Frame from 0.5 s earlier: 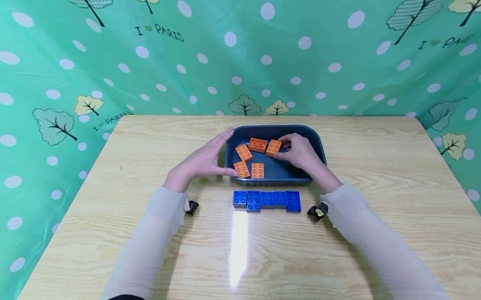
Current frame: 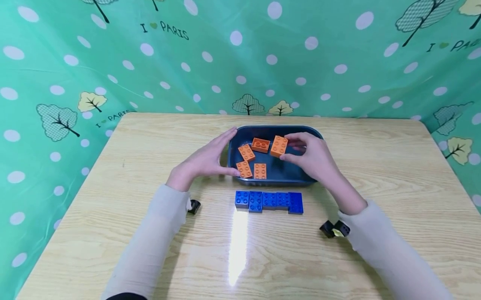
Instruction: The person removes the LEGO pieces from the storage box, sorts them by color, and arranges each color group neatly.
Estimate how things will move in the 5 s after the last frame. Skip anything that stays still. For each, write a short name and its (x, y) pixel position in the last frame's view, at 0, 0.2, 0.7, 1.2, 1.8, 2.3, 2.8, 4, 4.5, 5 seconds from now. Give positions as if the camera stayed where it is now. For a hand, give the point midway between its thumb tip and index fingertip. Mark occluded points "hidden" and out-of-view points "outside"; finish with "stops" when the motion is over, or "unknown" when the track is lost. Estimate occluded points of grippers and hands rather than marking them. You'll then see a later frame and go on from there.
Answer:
orange LEGO brick: (279, 147) (277, 156) (257, 193) (240, 225) stops
right hand: (282, 147) (279, 158) (258, 196) (240, 228) (240, 231) (240, 228) (256, 183) (256, 172) (259, 165) (268, 165)

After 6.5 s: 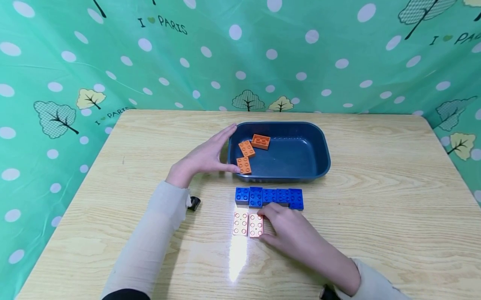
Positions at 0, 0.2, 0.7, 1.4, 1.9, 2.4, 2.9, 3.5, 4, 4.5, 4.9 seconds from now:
orange LEGO brick: (244, 165) (244, 165) (244, 165) (244, 165) (244, 165) (246, 167) (248, 163) (265, 168) (270, 201) (270, 222) (271, 226)
right hand: (256, 227) (255, 226) (253, 223) (256, 159) (248, 163) (246, 167) (248, 163) (267, 170) (272, 204) (271, 226) (272, 229)

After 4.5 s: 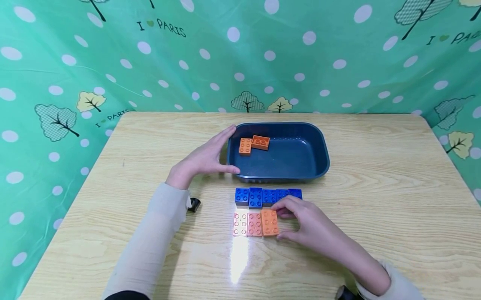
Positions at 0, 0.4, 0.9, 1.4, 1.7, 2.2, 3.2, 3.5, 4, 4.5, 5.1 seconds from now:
orange LEGO brick: (245, 146) (245, 146) (245, 146) (245, 146) (245, 146) (245, 146) (241, 149) (241, 158) (242, 162) (243, 157) (262, 159)
right hand: (271, 227) (272, 229) (270, 226) (269, 225) (268, 219) (265, 170) (245, 151) (243, 157) (241, 164) (242, 156) (262, 159)

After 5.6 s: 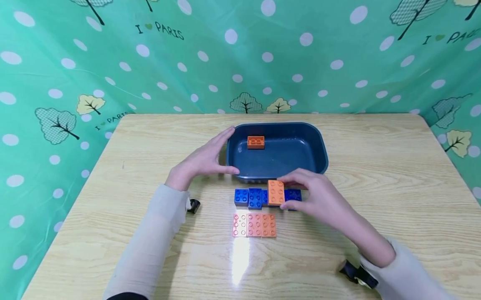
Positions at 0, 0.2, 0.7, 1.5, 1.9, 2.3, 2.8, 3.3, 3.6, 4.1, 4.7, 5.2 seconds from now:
orange LEGO brick: (276, 193) (280, 206) (284, 216) (285, 224) stops
orange LEGO brick: (256, 142) (256, 142) (256, 142) (256, 142) (256, 142) (256, 142) (256, 142) (256, 142) (257, 145) (269, 157) (274, 149) (289, 168)
right hand: (277, 194) (281, 207) (285, 219) (285, 225) (284, 225) (285, 217) (279, 168) (257, 144) (258, 153) (262, 160) (270, 149) (288, 169)

